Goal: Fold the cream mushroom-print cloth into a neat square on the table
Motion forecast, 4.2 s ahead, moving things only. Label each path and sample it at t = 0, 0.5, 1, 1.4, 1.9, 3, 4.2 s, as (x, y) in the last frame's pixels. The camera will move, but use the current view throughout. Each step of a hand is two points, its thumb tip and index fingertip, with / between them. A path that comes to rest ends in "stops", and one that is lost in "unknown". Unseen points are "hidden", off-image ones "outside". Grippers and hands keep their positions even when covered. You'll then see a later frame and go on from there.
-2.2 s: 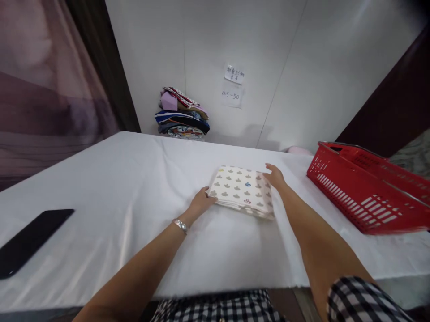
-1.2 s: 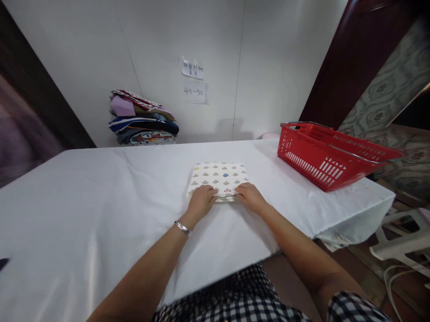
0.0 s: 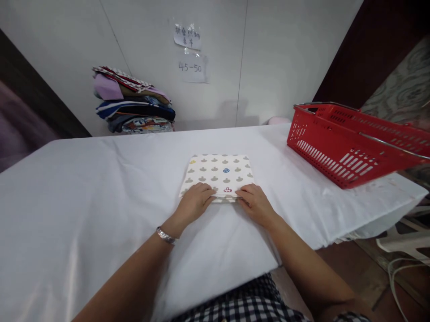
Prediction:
left hand: (214, 197)/(217, 194) (214, 197)/(216, 196) (215, 198)/(217, 194) (214, 198)/(217, 192) (208, 194)/(212, 188) (192, 188)/(199, 180) (195, 199)/(200, 188)
right hand: (240, 199)/(234, 195) (241, 195)/(235, 195) (238, 203)/(233, 195) (245, 198)/(238, 192) (249, 197)/(244, 190) (256, 191)/(247, 184) (254, 199)/(242, 191)

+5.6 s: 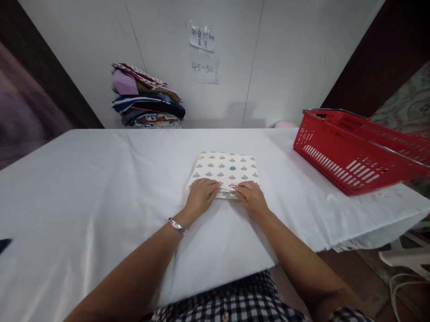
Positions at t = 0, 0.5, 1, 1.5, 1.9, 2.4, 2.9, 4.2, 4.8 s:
left hand: (219, 188)/(223, 187) (220, 193)/(222, 191) (220, 190)/(222, 189) (221, 195)/(223, 191) (215, 194)/(217, 189) (209, 193)/(211, 188) (203, 188)/(210, 186) (195, 192)/(201, 183) (213, 192)/(216, 188)

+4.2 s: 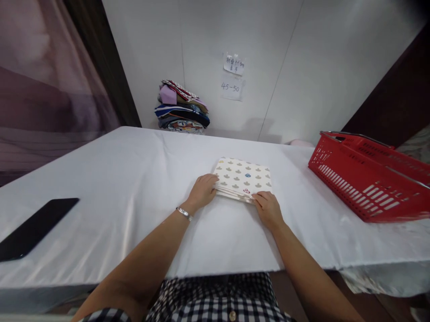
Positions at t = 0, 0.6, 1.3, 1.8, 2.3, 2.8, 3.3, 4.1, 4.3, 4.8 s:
left hand: (213, 189)/(220, 182) (229, 191)/(231, 189) (228, 194)/(231, 190) (228, 196)/(231, 186) (226, 190)/(229, 186) (221, 190)/(226, 183) (220, 189)/(226, 186) (234, 191)/(239, 189) (231, 194)/(239, 191) (231, 197)/(239, 192)
right hand: (255, 199)/(251, 196) (247, 196)/(243, 192) (246, 200)/(241, 194) (257, 202)/(254, 194) (264, 202)/(259, 193) (267, 204)/(259, 195) (271, 205)/(259, 197) (261, 200)/(251, 193) (262, 203)/(252, 197) (238, 204)/(234, 189)

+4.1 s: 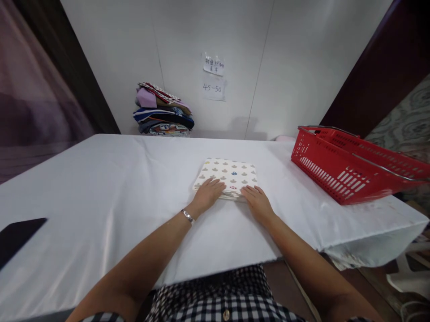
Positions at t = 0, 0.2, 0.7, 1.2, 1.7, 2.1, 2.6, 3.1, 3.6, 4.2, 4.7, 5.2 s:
folded cream mushroom-print cloth: (227, 178) (227, 178) (227, 179) (228, 180) (229, 180) (228, 178) (228, 181) (227, 181) (227, 182) (223, 189) (222, 133) (216, 186)
left hand: (222, 191)/(226, 188) (219, 194)/(227, 191) (219, 197)/(226, 192) (182, 186)/(185, 188) (207, 185)/(206, 177) (207, 187)/(207, 179) (208, 187)/(207, 180) (203, 183)/(198, 176) (207, 175)/(204, 179) (201, 176)/(203, 182) (208, 119)/(209, 113) (186, 203)/(198, 194)
right hand: (248, 197)/(239, 191) (249, 200)/(239, 194) (227, 203)/(221, 189) (225, 207)/(221, 193) (227, 207)/(219, 196) (232, 190)/(229, 181) (242, 185)/(243, 179) (247, 182)/(252, 175) (251, 179)/(257, 174) (246, 181)/(244, 177) (242, 150)/(246, 142) (249, 179)/(249, 175)

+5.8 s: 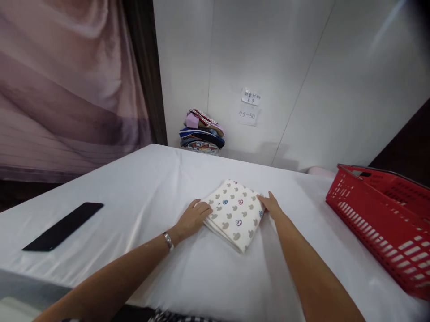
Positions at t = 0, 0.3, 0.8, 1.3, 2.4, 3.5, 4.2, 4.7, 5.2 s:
folded cream mushroom-print cloth: (232, 213) (225, 207) (223, 209) (223, 208) (225, 209) (221, 209) (221, 209) (219, 211) (223, 209)
left hand: (203, 215)/(213, 213) (189, 198)/(198, 194) (201, 198)/(195, 204) (203, 201)/(196, 205) (203, 194)/(197, 192) (202, 187)/(197, 191) (203, 187)/(196, 183) (215, 195)/(211, 187) unknown
right hand: (257, 195)/(266, 188) (254, 213)/(258, 205) (244, 205)/(244, 196) (248, 205)/(248, 198) (249, 205)/(248, 199) (240, 187)/(242, 182) (238, 188)/(240, 182) (226, 192)/(229, 184) (248, 212)/(254, 201)

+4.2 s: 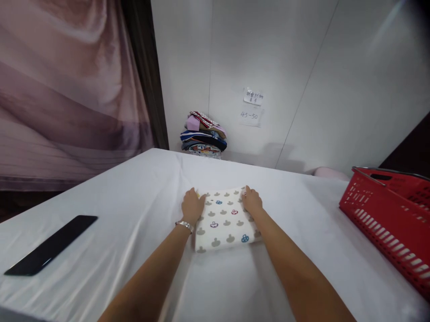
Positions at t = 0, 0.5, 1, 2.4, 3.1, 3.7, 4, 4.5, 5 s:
folded cream mushroom-print cloth: (224, 218) (223, 220) (226, 218) (253, 225) (255, 221) (258, 222) stops
left hand: (205, 194)/(197, 189) (218, 203)/(213, 194) unknown
right hand: (243, 194)/(244, 188) (229, 199)/(232, 190) (255, 222)/(261, 209) (281, 212)/(277, 202) (263, 262)/(260, 246) (296, 257)/(288, 238) (283, 242)/(277, 237) (268, 238)/(262, 235) (265, 243)/(261, 232)

